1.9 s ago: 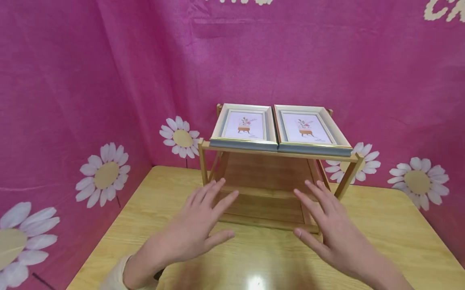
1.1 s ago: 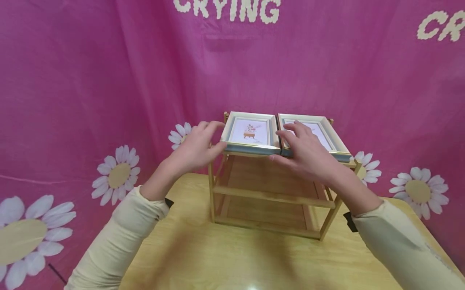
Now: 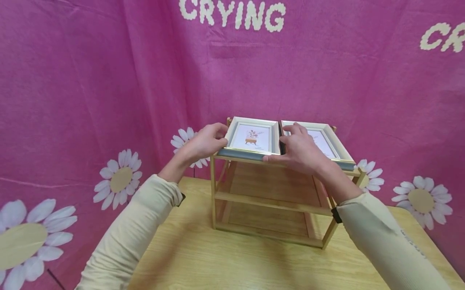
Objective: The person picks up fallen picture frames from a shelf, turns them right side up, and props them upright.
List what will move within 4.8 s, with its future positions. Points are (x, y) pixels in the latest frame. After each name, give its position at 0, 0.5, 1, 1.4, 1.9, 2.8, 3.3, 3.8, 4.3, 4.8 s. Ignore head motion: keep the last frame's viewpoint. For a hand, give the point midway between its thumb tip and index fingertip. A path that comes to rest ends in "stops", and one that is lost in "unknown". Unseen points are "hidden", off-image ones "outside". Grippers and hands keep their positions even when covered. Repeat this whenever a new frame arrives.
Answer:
cream and blue picture frame with plant print: (251, 138) (252, 133) (251, 124) (251, 120) (251, 115) (250, 112) stops
left hand: (231, 137) (229, 130) (228, 126) (227, 127) stops
right hand: (273, 154) (271, 150) (270, 151) (270, 148) (271, 134) (278, 122) (280, 120) stops

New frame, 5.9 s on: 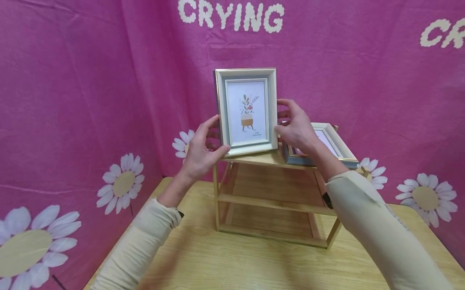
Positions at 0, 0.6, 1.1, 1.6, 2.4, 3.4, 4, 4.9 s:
left hand: (228, 133) (231, 134) (236, 136) (246, 138) (246, 139) (249, 142) (242, 141) (238, 139)
right hand: (277, 116) (275, 116) (275, 117) (276, 116) (275, 115) (235, 84) (238, 86) (238, 89)

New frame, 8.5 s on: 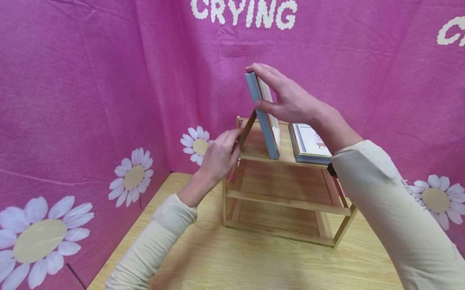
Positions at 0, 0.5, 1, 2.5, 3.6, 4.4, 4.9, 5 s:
left hand: (244, 138) (243, 136) (241, 134) (241, 126) (259, 132) (248, 129) (243, 128) (242, 128)
right hand: (253, 90) (251, 89) (248, 88) (274, 65) (285, 80) stops

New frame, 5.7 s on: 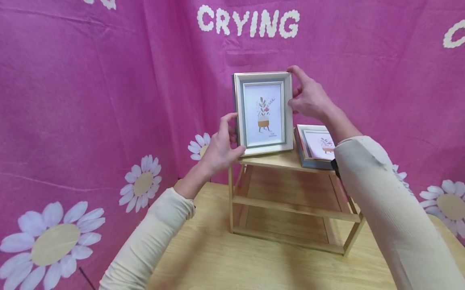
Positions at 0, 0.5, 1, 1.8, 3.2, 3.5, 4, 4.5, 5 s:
left hand: (243, 131) (241, 130) (240, 129) (241, 128) (242, 124) (274, 137) (308, 150) (312, 159) (311, 160)
right hand: (288, 90) (291, 90) (295, 90) (299, 92) (330, 108) (345, 118) (361, 134) (362, 146) (360, 149)

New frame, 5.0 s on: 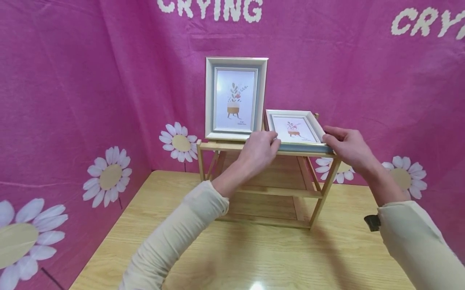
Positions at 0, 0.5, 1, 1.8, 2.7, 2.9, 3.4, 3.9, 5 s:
cream and blue picture frame with plant print: (295, 130) (297, 126) (300, 120) (303, 114) (309, 107) (309, 106) (309, 104) stops
left hand: (276, 144) (277, 146) (281, 136) (279, 135) (279, 130) stops
right hand: (321, 132) (326, 130) (330, 128) (332, 127) (335, 125) (335, 124) (335, 123) (336, 123) (335, 119)

